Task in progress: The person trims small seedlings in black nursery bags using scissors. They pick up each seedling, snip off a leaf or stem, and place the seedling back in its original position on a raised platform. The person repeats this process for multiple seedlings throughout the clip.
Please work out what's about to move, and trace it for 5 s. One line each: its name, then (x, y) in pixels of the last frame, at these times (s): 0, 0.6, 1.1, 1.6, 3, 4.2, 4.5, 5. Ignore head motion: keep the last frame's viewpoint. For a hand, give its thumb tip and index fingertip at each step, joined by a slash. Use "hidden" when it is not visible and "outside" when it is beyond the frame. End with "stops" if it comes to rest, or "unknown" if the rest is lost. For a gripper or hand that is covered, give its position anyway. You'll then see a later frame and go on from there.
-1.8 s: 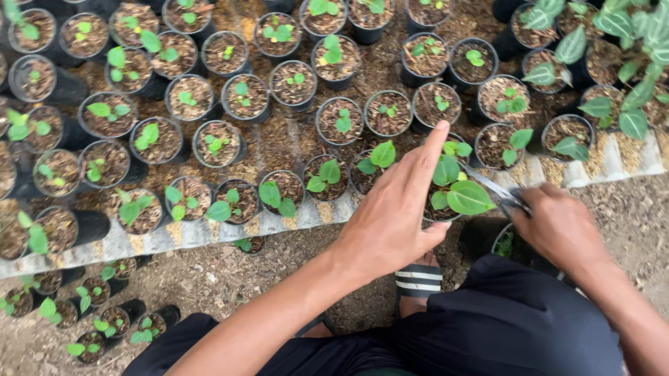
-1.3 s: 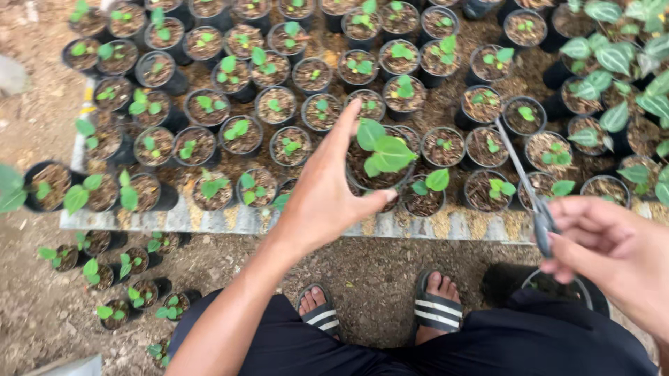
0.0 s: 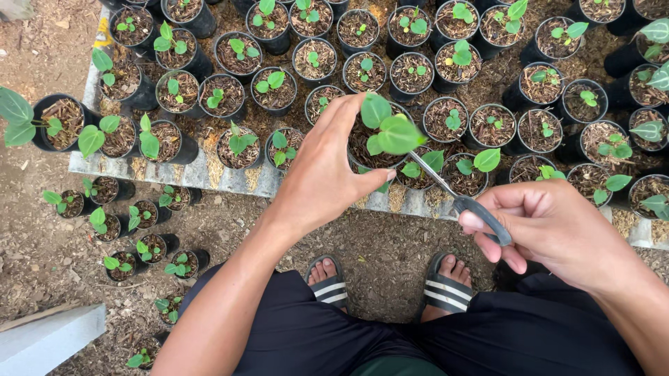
scissors with dark handles: (456, 198) (505, 229) (490, 209) (438, 241) (351, 242) stops
black pot with broad-leaved seedling: (380, 137) (344, 131) (338, 128) (173, 139) (218, 201) (278, 136) (283, 124) (250, 121)
black pot with small seedling and pale mulch: (239, 147) (239, 147) (239, 147) (239, 147) (239, 147) (239, 147) (238, 143) (218, 174)
left hand: (389, 176)/(361, 92) (363, 170)/(332, 84) (354, 172)/(325, 82) (215, 175)/(126, 91) (233, 216)/(161, 184) (254, 189)/(166, 158) (269, 159)/(181, 124) (246, 187)/(158, 171)
right hand: (472, 218)/(471, 231) (518, 257)/(508, 243) (511, 239)/(496, 228) (470, 257)/(463, 233) (371, 251)/(369, 247) (287, 166)/(282, 77) (300, 148)/(285, 67) (261, 149)/(240, 67)

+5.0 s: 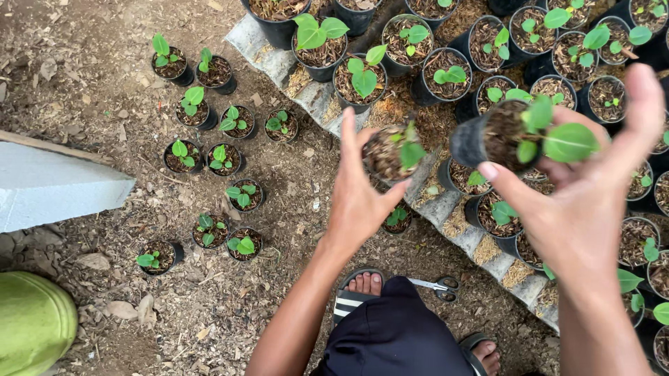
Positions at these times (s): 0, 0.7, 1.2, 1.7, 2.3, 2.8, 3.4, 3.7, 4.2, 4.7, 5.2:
black pot with broad-leaved seedling: (504, 137) (400, 115) stops
black pot with small seedling and pale mulch: (392, 155) (349, 178) (353, 179) (406, 177) (426, 170) (427, 160) stops
left hand: (408, 184)/(342, 113) (368, 203)/(296, 146) (372, 204)/(304, 146) (415, 207)/(359, 140) (435, 198)/(389, 137) (441, 188)/(390, 139) (430, 186)/(378, 136) stops
right hand: (491, 171)/(625, 97) (387, 141)/(438, 63) (390, 145)/(446, 66) (460, 205)/(512, 123) (457, 199)/(497, 128) (459, 202)/(494, 127) (467, 208)/(506, 126) (508, 232)/(562, 159) (518, 271)/(567, 199) (517, 272)/(558, 205) (494, 248)/(559, 177)

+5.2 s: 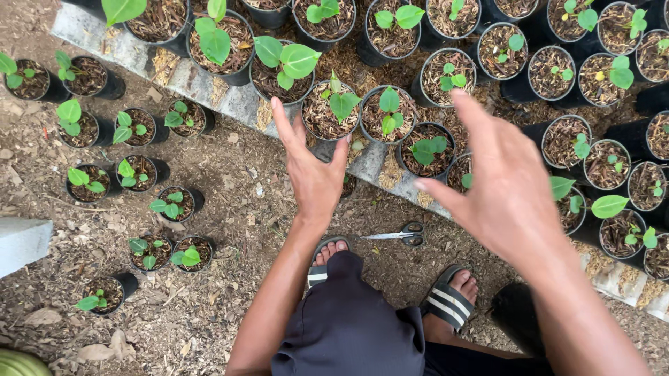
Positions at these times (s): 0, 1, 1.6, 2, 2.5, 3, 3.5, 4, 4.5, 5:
left hand: (348, 137)/(271, 101) (346, 136)/(272, 100) (347, 133)/(273, 97) (347, 134)/(273, 100) (312, 166)/(283, 150) (300, 194)/(299, 190) (236, 243)/(236, 239) (218, 330)/(181, 331) (231, 343)/(227, 326) (249, 348)/(222, 327)
right hand: (420, 186)/(460, 91) (377, 151)/(387, 58) (380, 157)/(374, 66) (379, 158)/(376, 64) (376, 138)/(383, 40) (378, 120)/(383, 117) (428, 135)/(435, 137) (430, 146)/(430, 146) (437, 146)/(437, 146) (405, 157)/(407, 151)

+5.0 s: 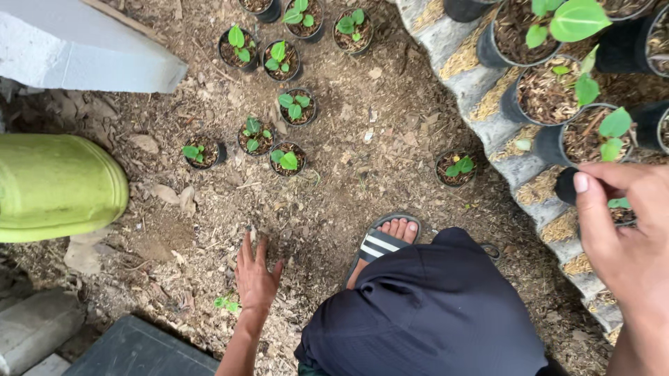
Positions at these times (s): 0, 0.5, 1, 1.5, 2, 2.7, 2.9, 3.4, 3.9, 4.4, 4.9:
left hand: (282, 266)/(269, 236) (277, 269)/(276, 252) (274, 262)/(269, 248) (342, 202)/(349, 194) (489, 186)/(495, 178) (502, 153)/(505, 146) (517, 167)/(519, 162) outside outside outside outside
right hand: (585, 187)/(594, 182) (573, 181)/(580, 180) (576, 183)/(583, 183) (566, 203)/(570, 197) (550, 261)/(570, 246) outside outside outside outside outside outside

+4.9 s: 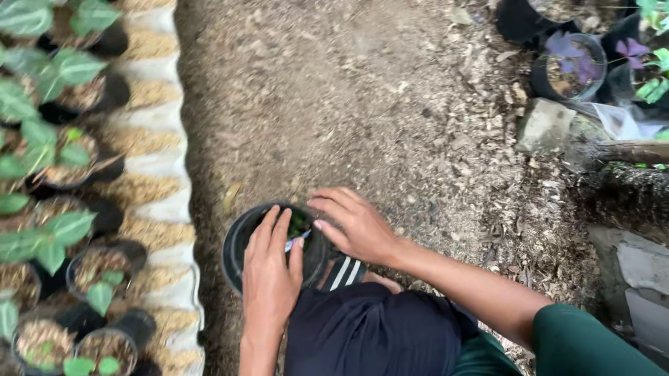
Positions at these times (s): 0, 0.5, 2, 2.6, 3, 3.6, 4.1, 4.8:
handful of dry leaves and soil: hidden hidden hidden hidden (234, 133) (269, 172) outside outside
left hand: (298, 239)/(284, 210) (328, 216)/(319, 186) (245, 251)/(229, 228) (217, 264)/(200, 245) (217, 289)/(196, 271) outside outside outside
right hand: (321, 225)/(314, 203) (425, 150)/(437, 135) (185, 152)/(166, 111) (217, 177)/(191, 147) (220, 133)/(210, 123) (268, 184)/(266, 177) outside outside

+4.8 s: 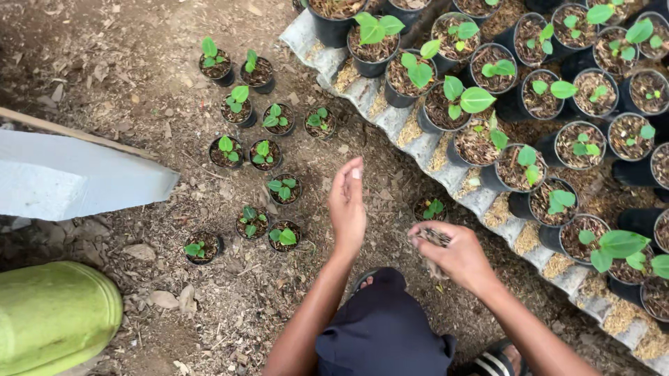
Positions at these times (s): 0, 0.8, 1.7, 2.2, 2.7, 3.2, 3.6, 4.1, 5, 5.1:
handful of dry leaves and soil: (432, 240) (352, 124) (362, 97) (374, 107) (376, 98) (376, 97) (373, 98) (373, 89) (382, 95) (380, 95)
left hand: (355, 173)/(359, 160) (323, 140)/(329, 108) (344, 130)/(343, 99) (367, 129)/(344, 97) (391, 128)/(363, 97) (393, 126)/(370, 94) (391, 132)/(369, 101) (396, 123)/(381, 98) stops
right hand: (416, 244)/(410, 237) (364, 149)/(359, 130) (375, 148)/(369, 125) (403, 166)/(405, 153) (399, 109)/(437, 12) (401, 104)/(424, 18) (406, 104)/(424, 22) (410, 96)/(425, 18) stops

